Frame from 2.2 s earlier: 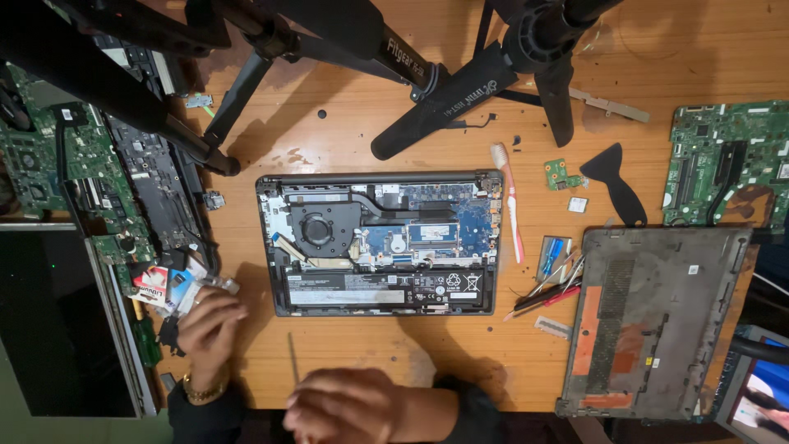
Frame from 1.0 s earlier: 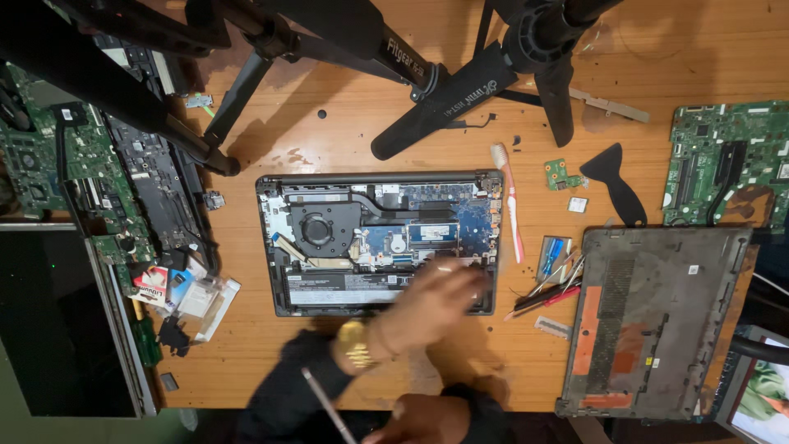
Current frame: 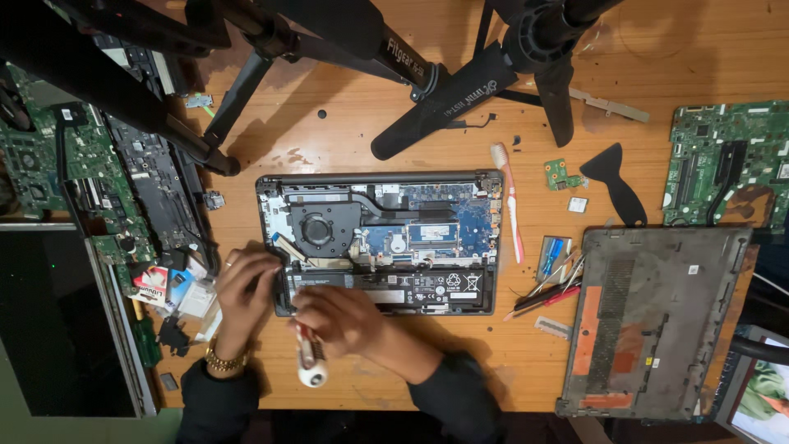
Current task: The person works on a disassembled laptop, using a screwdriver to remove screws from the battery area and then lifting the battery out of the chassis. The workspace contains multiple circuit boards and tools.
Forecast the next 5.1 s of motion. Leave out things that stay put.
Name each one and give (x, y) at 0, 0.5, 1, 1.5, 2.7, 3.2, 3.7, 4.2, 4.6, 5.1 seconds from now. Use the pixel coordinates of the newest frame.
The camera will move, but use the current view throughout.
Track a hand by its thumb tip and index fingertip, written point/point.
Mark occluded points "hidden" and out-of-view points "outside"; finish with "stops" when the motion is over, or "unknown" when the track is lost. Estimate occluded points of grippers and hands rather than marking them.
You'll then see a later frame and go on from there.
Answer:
screwdriver with stars-and-stripes handle: (306, 343) (280, 318) (263, 331) (238, 327) (243, 337) (247, 324) (242, 334) (235, 339) (236, 339) (257, 346)
left hand: (275, 265)/(277, 260) (276, 272)/(287, 263) (281, 273)/(287, 262) (274, 272)/(279, 270) (277, 292)/(287, 277) (295, 284)/(293, 273) (283, 280)/(280, 273) (277, 291)/(280, 278) (282, 278)/(288, 262) (289, 286)/(292, 273)
right hand: (284, 322)/(303, 312) (281, 298)/(293, 292) (265, 299)/(283, 299) (251, 296)/(251, 296) (256, 308)/(252, 304) (255, 302)/(256, 296) (247, 310)/(252, 298) (243, 322)/(246, 307) (238, 318)/(244, 308) (270, 309)/(263, 315)

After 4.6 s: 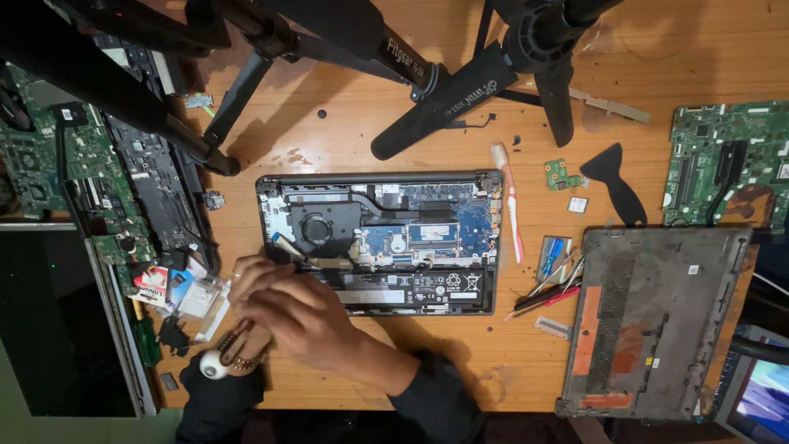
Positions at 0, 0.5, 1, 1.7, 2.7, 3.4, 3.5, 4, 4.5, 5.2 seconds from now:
screwdriver with stars-and-stripes handle: (235, 338) (257, 346) (252, 326) (259, 345) (252, 417) (361, 418) (375, 419) (382, 328) (374, 329) (335, 335)
left hand: (282, 278)/(288, 261) (288, 285)/(291, 272) (281, 296)/(281, 278) (286, 288)/(286, 267) (520, 297)/(530, 284) (290, 261)/(292, 257) (271, 257)/(270, 253) (293, 259)/(290, 254) (295, 263)/(293, 259) (356, 295)/(345, 284)
right hand: (238, 317)/(243, 307) (269, 309)/(262, 314) (264, 305)/(266, 302) (264, 313)/(262, 309) (426, 402)/(411, 382) (326, 442)/(317, 425) (373, 398)/(351, 385) (359, 302)/(380, 314) (357, 305)/(375, 315) (332, 313)/(334, 311)

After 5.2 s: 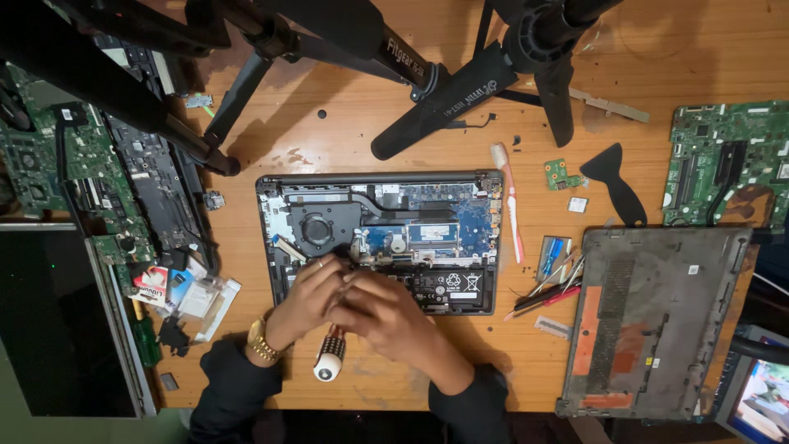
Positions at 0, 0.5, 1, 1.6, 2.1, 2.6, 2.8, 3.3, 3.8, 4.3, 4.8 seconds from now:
screwdriver with stars-and-stripes handle: (335, 335) (345, 330) (339, 330) (341, 333) (341, 328) (340, 333) (344, 333) (373, 365) (447, 367) (552, 389) (569, 386)
left hand: (356, 295)/(345, 284) (362, 293)/(347, 283) (358, 287)/(352, 278) (363, 310)/(361, 282) (354, 295)/(353, 281) (354, 300)/(355, 285) (352, 296)/(347, 285) (361, 301)/(365, 286) (346, 291)/(343, 298) (488, 297)/(499, 290) (474, 305)/(490, 292)
right hand: (332, 313)/(334, 311) (345, 309)/(344, 307) (347, 309)/(344, 303) (343, 303)/(338, 305) (347, 306)/(346, 302) (337, 318)/(341, 306) (347, 318)/(351, 305) (362, 357)/(366, 333) (473, 428)/(469, 396) (578, 429)/(604, 420) (612, 420)/(632, 418)

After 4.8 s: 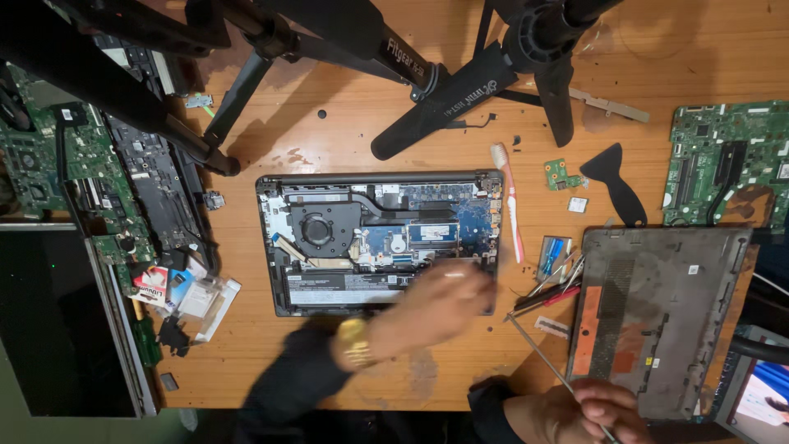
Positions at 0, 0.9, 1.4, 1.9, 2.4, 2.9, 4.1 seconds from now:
screwdriver with stars-and-stripes handle: (568, 386) (430, 346) (447, 359) (575, 326) (609, 321) stops
left hand: (474, 305)/(489, 292) (381, 317)/(362, 274) stops
right hand: (611, 420)/(631, 418) (414, 331)/(420, 318) (432, 336)/(434, 319) (568, 341)/(587, 330) (599, 338)/(612, 337) (452, 326)/(451, 311) (407, 305)/(421, 276)

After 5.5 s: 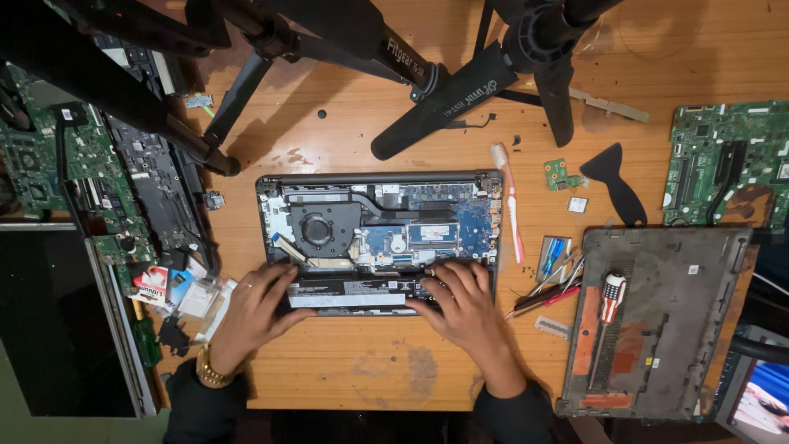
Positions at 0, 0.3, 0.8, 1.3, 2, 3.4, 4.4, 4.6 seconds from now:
black laptop battery with white label: (382, 292) (383, 293) (381, 307) (376, 295) (384, 278) (391, 276) (421, 300) (427, 295)
left hand: (313, 315)/(291, 270) (306, 313)/(289, 272) (280, 317)/(276, 312) (277, 303)/(269, 307) (284, 276)/(279, 248) (309, 293)/(287, 246) (370, 322)/(371, 275) (376, 313)/(376, 263)
right hand: (410, 305)/(427, 277) (443, 303)/(461, 270) (472, 319)/(482, 316) (466, 307)/(477, 317) (487, 280)/(488, 271) (494, 274)/(497, 262) (552, 315)/(549, 297) (546, 354)/(570, 321)

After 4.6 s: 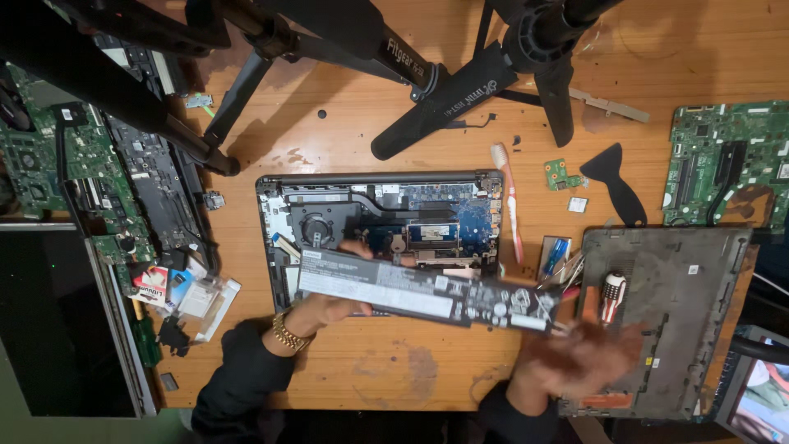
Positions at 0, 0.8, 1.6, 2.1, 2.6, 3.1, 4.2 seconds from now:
black laptop battery with white label: (425, 294) (425, 279) (428, 281) (425, 280) (424, 278) (420, 280) (384, 322)
left hand: (374, 312)/(374, 261) (377, 300)/(372, 268) (359, 290)/(376, 267) (359, 300)/(369, 268) (341, 291)/(366, 269) (370, 294)/(366, 265) (338, 346)/(336, 307)
right hand: (543, 352)/(568, 319) (369, 322)/(367, 301) (344, 310)/(339, 290) (348, 311)/(344, 287) (333, 311)/(335, 291) (369, 307)/(372, 285) (511, 316)/(524, 295)

